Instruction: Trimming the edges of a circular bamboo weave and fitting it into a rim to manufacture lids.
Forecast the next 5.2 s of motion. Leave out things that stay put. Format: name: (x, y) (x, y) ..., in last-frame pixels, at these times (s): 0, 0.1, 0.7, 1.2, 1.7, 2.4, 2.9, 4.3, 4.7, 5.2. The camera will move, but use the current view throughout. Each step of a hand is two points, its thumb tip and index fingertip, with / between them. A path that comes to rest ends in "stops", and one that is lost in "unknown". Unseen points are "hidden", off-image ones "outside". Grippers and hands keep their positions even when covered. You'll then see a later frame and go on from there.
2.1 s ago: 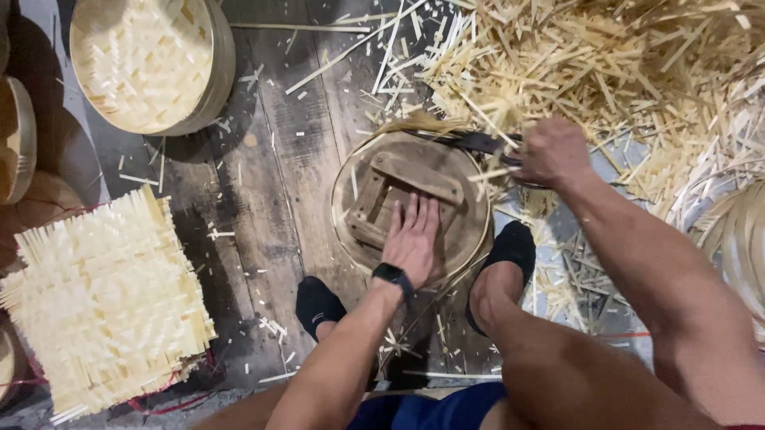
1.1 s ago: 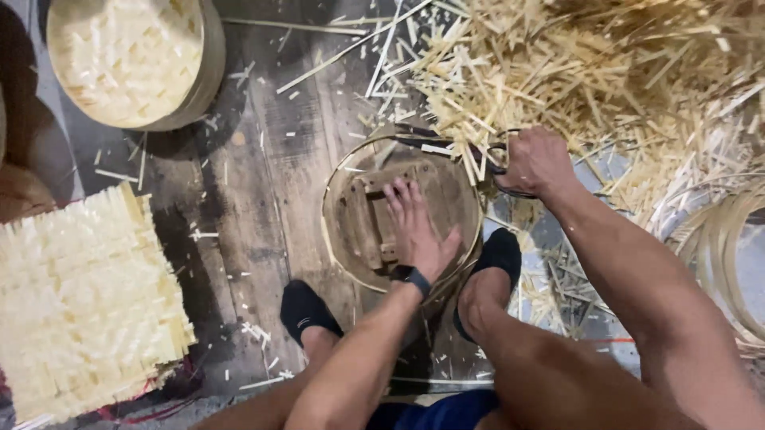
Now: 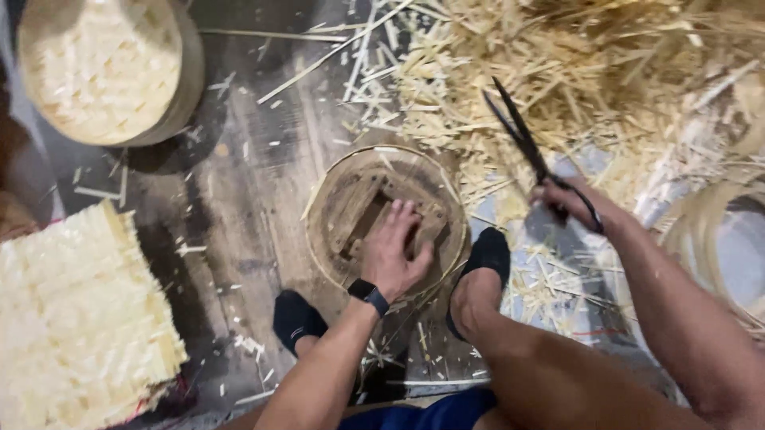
large black scissors: (538, 165) (540, 177) (568, 236) (611, 126) (585, 228) stops
round wooden stool mold: (386, 223) (399, 227) (399, 227) (399, 227) (403, 242) (398, 237) (393, 226) (408, 198) (488, 235) (447, 257)
round woven bamboo lid: (386, 225) (396, 228) (396, 228) (396, 228) (401, 241) (397, 237) (393, 226) (370, 204) (280, 168) (375, 192)
left hand: (433, 257)/(424, 217) (445, 215)/(430, 194) (435, 90)/(402, 51) (376, 174)/(356, 152) (411, 159)/(405, 157) (409, 153)/(393, 157) (330, 191)/(322, 190) (352, 255)/(328, 214) (204, 195)/(218, 190) (278, 149)/(274, 151)
right hand: (541, 191)/(534, 204) (539, 207)/(525, 222) (562, 253)/(579, 260) (601, 133)/(633, 148) (571, 255)/(591, 253) (464, 225)/(470, 226) (466, 235)/(471, 231) (459, 145)/(413, 140) (561, 217)/(510, 192) (482, 228)/(465, 232)

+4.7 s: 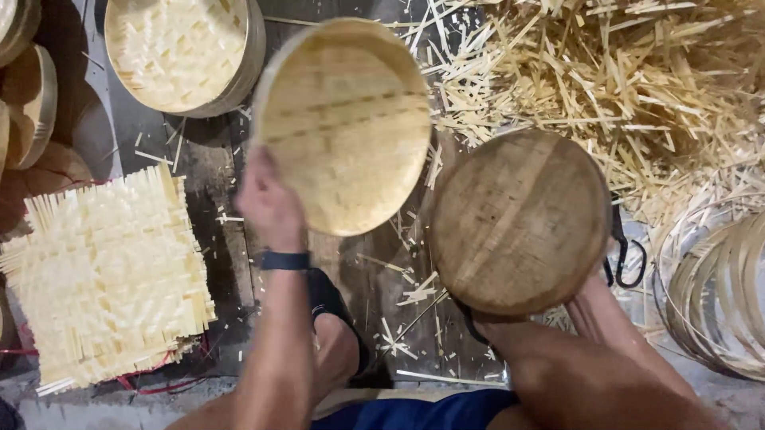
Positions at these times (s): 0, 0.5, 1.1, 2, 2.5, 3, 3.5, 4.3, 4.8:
round wooden stool mold: (520, 222) (473, 246) (444, 194) (444, 194) (444, 194) (444, 194) (444, 194) (444, 194) hidden
round woven bamboo lid: (344, 127) (416, 169) (410, 115) (184, 47) (199, 47) stops
woven bamboo sheet: (110, 277) (110, 277) (110, 277) (110, 277) (106, 268) (413, 181) (426, 178) (424, 158) (413, 167)
left hand: (259, 156)/(268, 155) (324, 125)/(317, 129) (386, 215)/(399, 197) (230, 118)/(230, 90) (162, 225)/(159, 235) (418, 267)/(446, 238) (354, 197)/(347, 196) (369, 197)/(365, 201) (348, 188)/(337, 185)
right hand: (593, 212)/(543, 187) (511, 221)/(492, 225) (515, 242)/(522, 233) (510, 249)/(516, 240) (494, 216)/(498, 223) (540, 161)/(504, 172) (505, 187)/(516, 183) (426, 221)/(419, 181) (639, 200)/(685, 179)

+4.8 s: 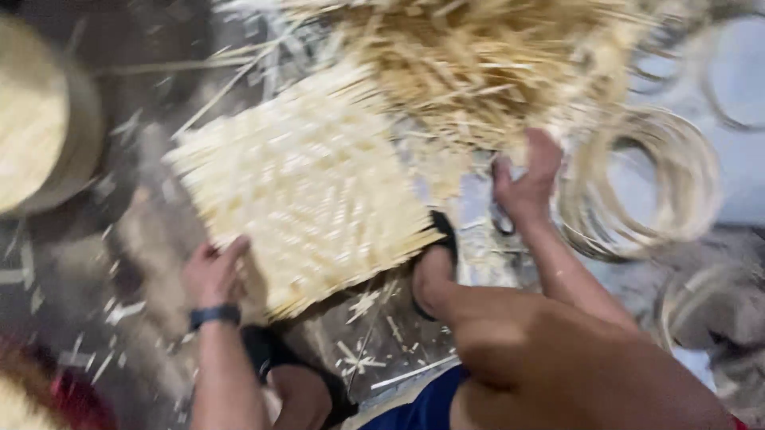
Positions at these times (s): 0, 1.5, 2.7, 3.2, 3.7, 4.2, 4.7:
woven bamboo sheet: (305, 197) (312, 186) (312, 186) (312, 186) (312, 186) (312, 186) (325, 206)
thin bamboo rim hoop: hidden (352, 159) (317, 179) (323, 181) (315, 187) (320, 192) (328, 204)
left hand: (245, 241)/(232, 242) (165, 194)/(190, 215) (245, 236)/(238, 228) (251, 231)/(243, 225) (232, 176)/(208, 157) (258, 120)/(257, 111) (274, 122)/(275, 134)
right hand: (502, 161)/(525, 133) (447, 41)/(448, 95) (381, 146)/(383, 138) (385, 141)/(390, 138) (352, 181)/(365, 151) (304, 247)/(306, 233) (284, 97)/(297, 108)

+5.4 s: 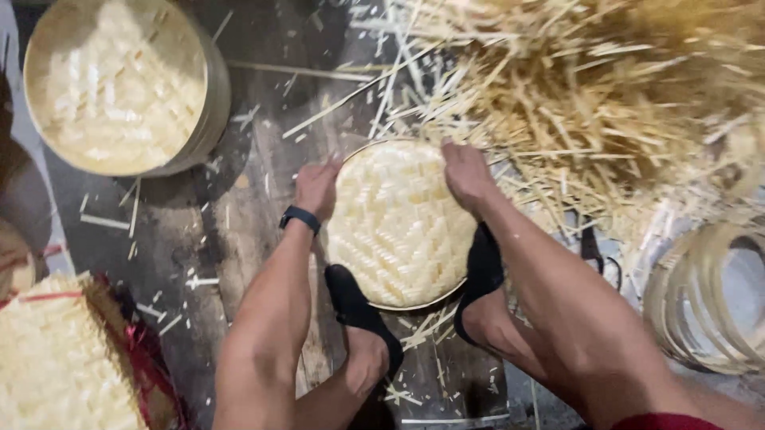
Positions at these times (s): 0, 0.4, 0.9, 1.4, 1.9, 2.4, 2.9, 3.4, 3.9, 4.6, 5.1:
large black scissors: (593, 253) (593, 253) (593, 253) (593, 253) (593, 253) (572, 268) (509, 220) (489, 199) (470, 185) (489, 197) (491, 192)
round wooden stool mold: hidden hidden hidden (389, 229) (403, 236) (398, 232) (395, 234) (403, 236) (399, 237) (393, 244) (395, 243)
woven bamboo sheet: (399, 225) (366, 204) (353, 231) (386, 227) (402, 239) (398, 232) (395, 234) (403, 236) (399, 237) (393, 244) (395, 243)
thin bamboo rim hoop: (399, 225) (366, 206) (352, 232) (385, 231) (402, 239) (398, 232) (395, 234) (403, 236) (399, 237) (393, 244) (395, 243)
left hand: (338, 156)/(328, 182) (272, 210)/(279, 215) (265, 215)/(287, 224) (247, 204)/(288, 197) (405, 213)/(347, 199) (444, 251)/(413, 196) (441, 250)/(415, 199) (436, 267)/(430, 207) (424, 286)/(440, 228) (439, 267)/(400, 224) (422, 290)/(411, 233)
right hand: (445, 134)/(445, 164) (543, 143)/(572, 150) (437, 194)/(431, 211) (498, 160)/(471, 185) (543, 225)/(568, 201) (566, 297)/(579, 282) (512, 243)/(537, 230) (498, 217)/(523, 212) (484, 213)/(512, 200) (504, 209)/(520, 200) (508, 227)/(522, 206)

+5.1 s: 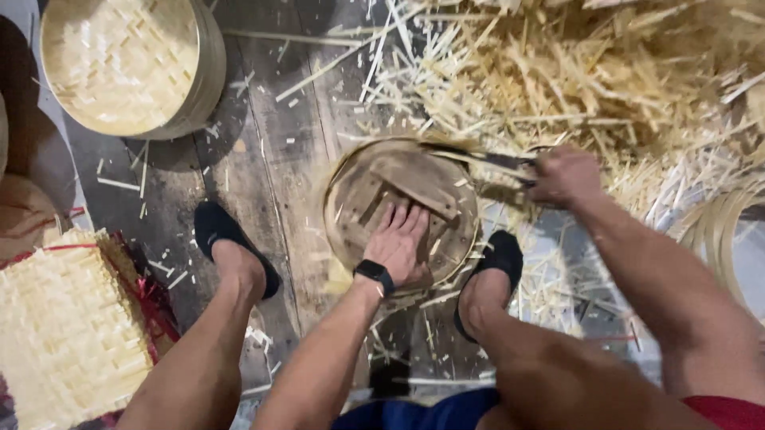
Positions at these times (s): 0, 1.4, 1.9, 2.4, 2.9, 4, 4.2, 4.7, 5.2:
large black scissors: (502, 161) (460, 154) (459, 155) (459, 153) (461, 157) (548, 151) (543, 156) stops
left hand: (427, 261)/(418, 204) (438, 255)/(424, 187) (414, 263)/(432, 212) (453, 237)/(412, 196) (442, 264)/(424, 209) (419, 197)/(415, 195) (437, 148)/(432, 147) (439, 157)/(424, 156) (346, 178)/(342, 178)
right hand: (524, 198)/(542, 176) (482, 178)/(508, 152) (489, 177)/(511, 161) (478, 177)/(502, 152) (485, 180)/(509, 154) (553, 190)/(592, 163) (491, 213)/(494, 207) (471, 211)/(474, 215) (480, 228)/(482, 227)

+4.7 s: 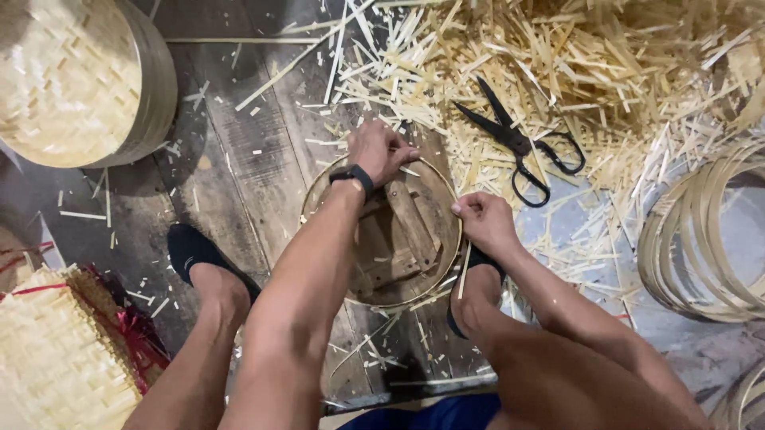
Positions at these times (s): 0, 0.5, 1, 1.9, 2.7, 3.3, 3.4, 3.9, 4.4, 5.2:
round wooden stool mold: (381, 229) (387, 225) (387, 196) (363, 201) (424, 207) (398, 199) (394, 197) (375, 191) stops
woven bamboo sheet: (381, 229) (387, 225) (387, 196) (364, 201) (300, 166) (370, 196) (370, 180) (74, 56) (76, 80) (105, 99)
thin bamboo rim hoop: (381, 229) (387, 225) (387, 196) (364, 201) (300, 166) (370, 196) (370, 180) (74, 56) (76, 80) (105, 99)
woven bamboo sheet: (50, 356) (50, 356) (50, 356) (50, 356) (50, 356) (50, 356) (50, 356) (50, 356) (50, 356) (27, 385)
left hand: (417, 152)/(403, 152) (325, 179)/(321, 178) (339, 258)/(338, 257) (350, 259)/(340, 263) (166, 169)/(198, 186) (469, 234)/(454, 199) (444, 261)/(445, 216) (142, 152)/(148, 130) (145, 165)/(141, 135) (81, 360)/(67, 376)
right hand: (455, 206)/(459, 209) (465, 223)/(467, 221) (465, 215)/(469, 213) (399, 215)/(400, 178) (501, 195)/(461, 186) (476, 237)/(470, 241) (474, 228)/(471, 239) (480, 219)/(475, 232) (475, 225)/(474, 235) (472, 214)/(471, 229)

